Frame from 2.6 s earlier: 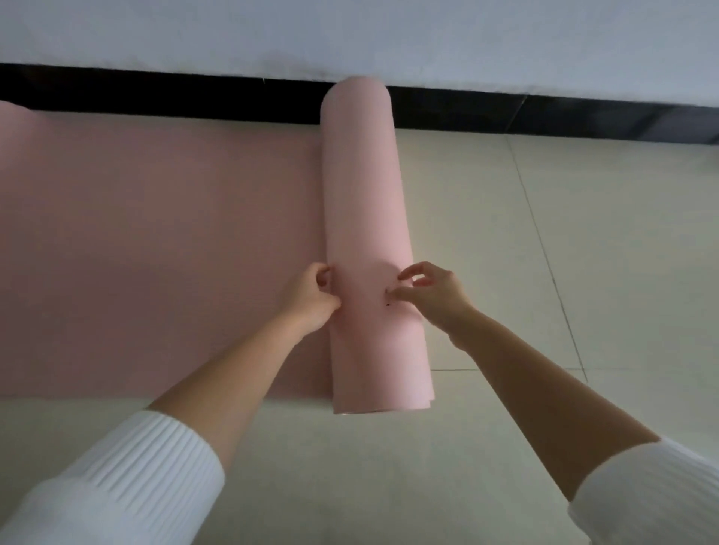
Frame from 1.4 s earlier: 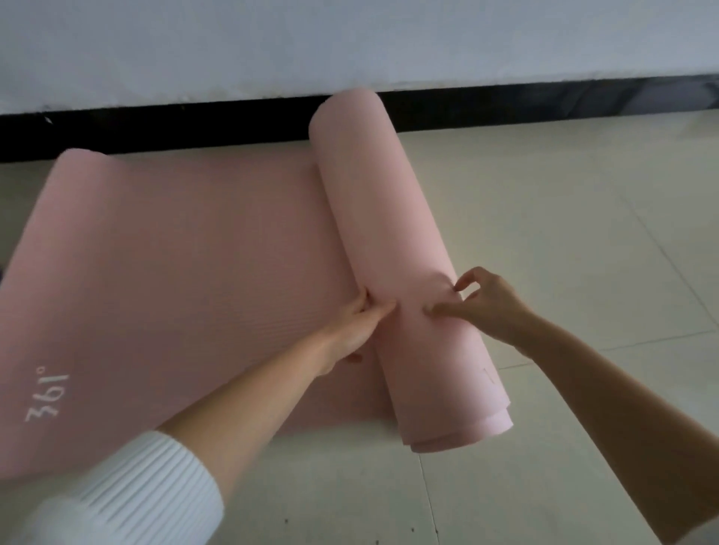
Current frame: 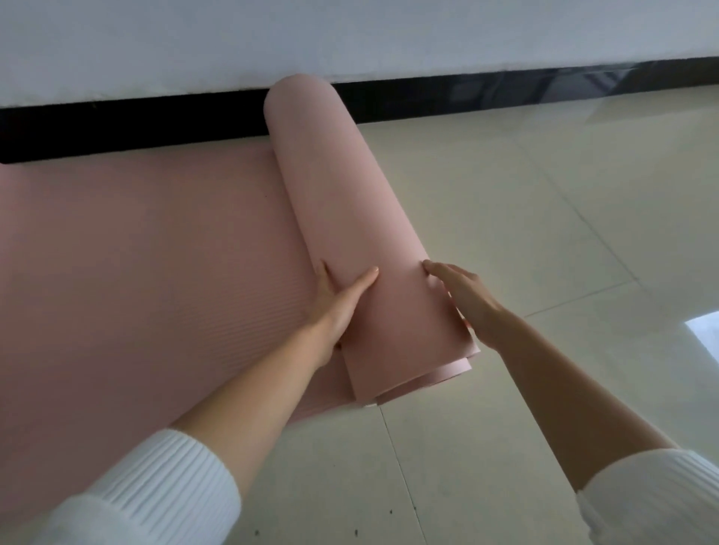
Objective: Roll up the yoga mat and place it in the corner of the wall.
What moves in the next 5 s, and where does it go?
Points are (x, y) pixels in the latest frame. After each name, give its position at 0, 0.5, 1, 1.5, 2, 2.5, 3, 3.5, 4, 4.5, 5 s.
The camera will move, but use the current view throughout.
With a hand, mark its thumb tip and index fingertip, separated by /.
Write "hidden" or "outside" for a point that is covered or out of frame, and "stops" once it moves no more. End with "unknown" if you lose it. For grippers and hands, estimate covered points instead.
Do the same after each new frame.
pink yoga mat: (348, 242) (384, 234) (294, 255) (155, 290) (16, 323) outside outside outside outside hidden hidden
left hand: (384, 262)/(327, 250) (392, 280)/(361, 252) (275, 266)/(277, 296) (123, 290)/(117, 290) outside outside outside outside outside unknown
right hand: (426, 264)/(416, 269) (449, 264)/(453, 258) (345, 261)/(351, 270) (194, 277)/(217, 258) (23, 316)/(79, 263) outside/(39, 269) outside outside unknown

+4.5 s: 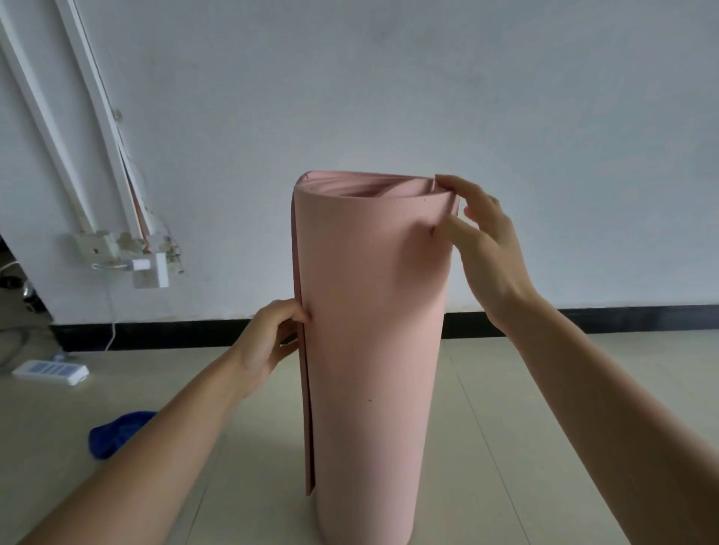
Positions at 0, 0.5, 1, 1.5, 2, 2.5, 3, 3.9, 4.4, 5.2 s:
pink yoga mat: (371, 360) (371, 345) (378, 331) (373, 320) (407, 68) outside hidden outside outside outside
left hand: (310, 321)/(316, 324) (306, 259)/(313, 265) (301, 234)/(310, 256) (298, 206)/(309, 212) (367, 164)/(323, 203) (497, 106)/(451, 142) unknown
right hand: (440, 223)/(432, 170) (362, 226)/(377, 191) (364, 211)/(394, 202) (369, 192)/(390, 212) (421, 203)/(493, 199) (678, 102)/(637, 115) unknown

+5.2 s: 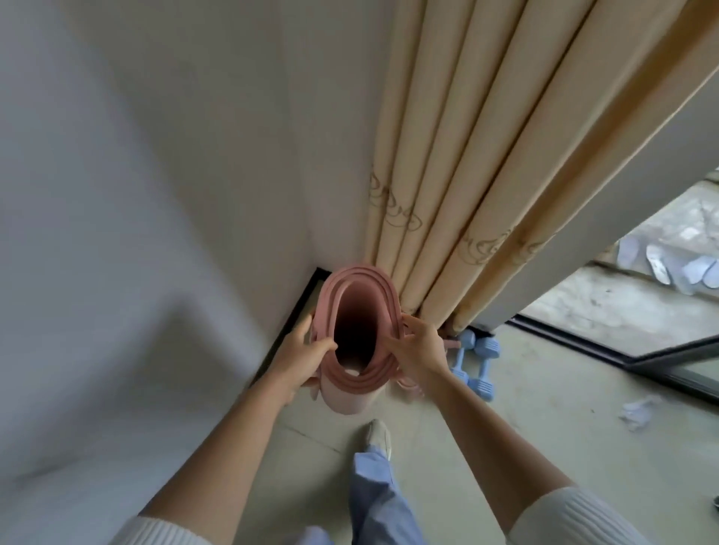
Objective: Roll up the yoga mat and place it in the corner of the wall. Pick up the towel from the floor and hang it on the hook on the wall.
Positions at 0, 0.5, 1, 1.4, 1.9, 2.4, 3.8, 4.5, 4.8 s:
pink yoga mat: (357, 339) (364, 306) (369, 284) (367, 286) (361, 272) stops
left hand: (334, 340)/(329, 312) (348, 276)/(350, 255) (348, 256)/(346, 237) (347, 256)/(343, 244) (313, 299)/(298, 287) outside unknown
right hand: (384, 334)/(383, 330) (378, 275)/(374, 265) (370, 249)/(378, 245) (369, 256)/(389, 255) (340, 287)/(347, 265) outside unknown

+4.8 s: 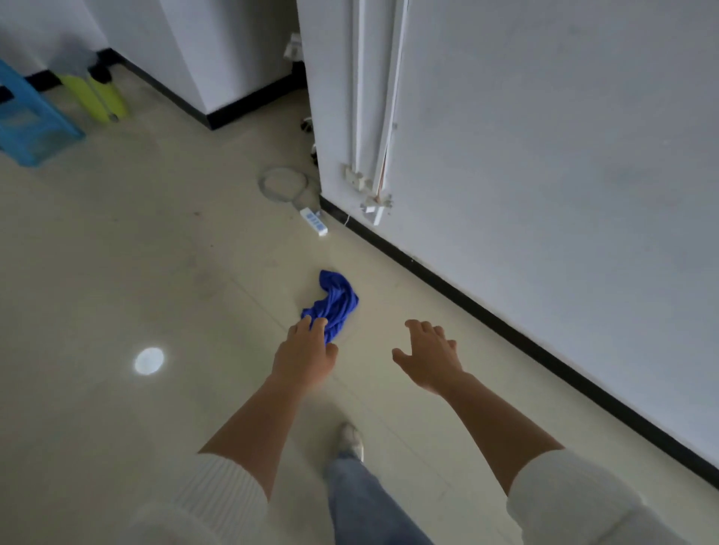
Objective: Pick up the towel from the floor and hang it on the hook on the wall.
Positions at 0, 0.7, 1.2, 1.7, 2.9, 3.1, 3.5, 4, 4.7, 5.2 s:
blue towel: (335, 303) (335, 303) (335, 303) (330, 302) (431, 253) (465, 277) (512, 367) outside hidden hidden
left hand: (327, 340)/(320, 314) (270, 249)/(277, 242) (303, 313)/(317, 306) (317, 292)/(322, 292) (394, 222)/(423, 217) (462, 206)/(453, 221) outside unknown
right hand: (393, 347)/(407, 320) (318, 271)/(335, 270) (317, 326)/(327, 326) (332, 322)/(332, 321) (474, 192)/(485, 175) (548, 225)/(561, 196) (635, 462)/(706, 435) unknown

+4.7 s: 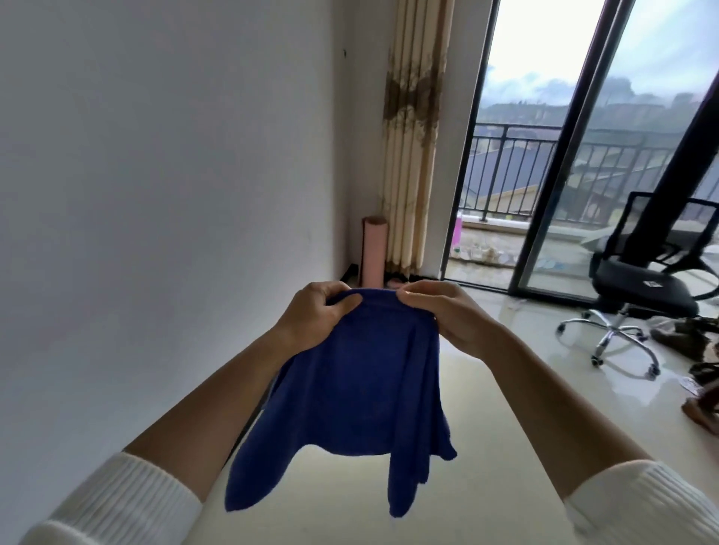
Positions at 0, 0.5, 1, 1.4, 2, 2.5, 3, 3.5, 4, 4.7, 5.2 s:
blue towel: (359, 388) (415, 232) (398, 174) (379, 146) (346, 128) (329, 122) (312, 126) (319, 121) (354, 118) (362, 104) (353, 94)
left hand: (362, 294)/(367, 305) (392, 196)/(391, 204) (394, 149)/(393, 153) (362, 121)/(365, 127) (328, 102)/(328, 111) (315, 91)/(312, 96) (292, 90)/(287, 96) (302, 87)/(298, 89) (340, 92)/(337, 94) (353, 72)/(352, 72) (346, 61)/(349, 58)
right hand: (396, 299)/(393, 299) (421, 211)/(415, 206) (404, 145)/(400, 144) (373, 119)/(372, 123) (334, 106)/(335, 109) (323, 95)/(318, 97) (298, 90)/(293, 93) (309, 89)/(307, 90) (352, 94)/(352, 95) (362, 73)/(358, 73) (357, 59)/(354, 60)

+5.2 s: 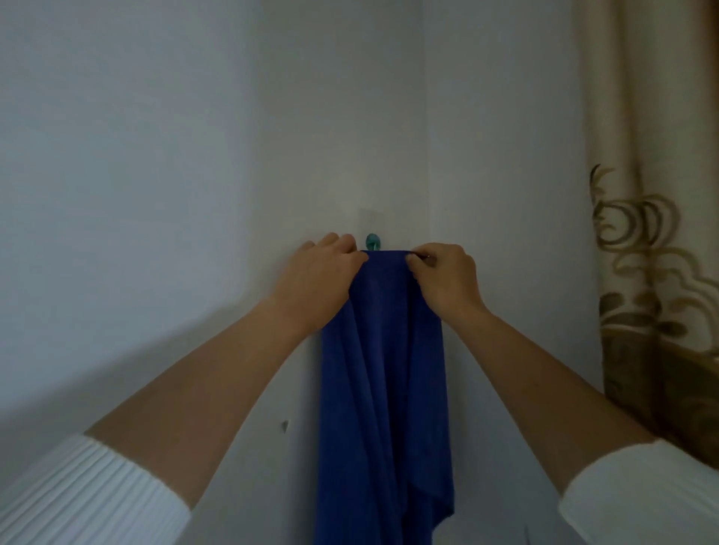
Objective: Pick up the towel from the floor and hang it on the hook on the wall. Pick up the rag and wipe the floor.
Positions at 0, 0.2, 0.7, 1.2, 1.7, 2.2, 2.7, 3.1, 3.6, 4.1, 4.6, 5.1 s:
blue towel: (384, 399) (377, 380) (388, 400) (382, 441) (390, 455) (399, 478) hidden hidden hidden hidden hidden hidden
left hand: (339, 262)/(363, 252) (345, 257)/(356, 251) (366, 311)/(368, 295) (333, 438)/(345, 407) (334, 541)/(338, 460) outside unknown
right hand: (413, 251)/(403, 257) (398, 242)/(396, 261) (389, 291)/(400, 307) (430, 397)/(423, 403) (424, 490)/(414, 460) outside unknown

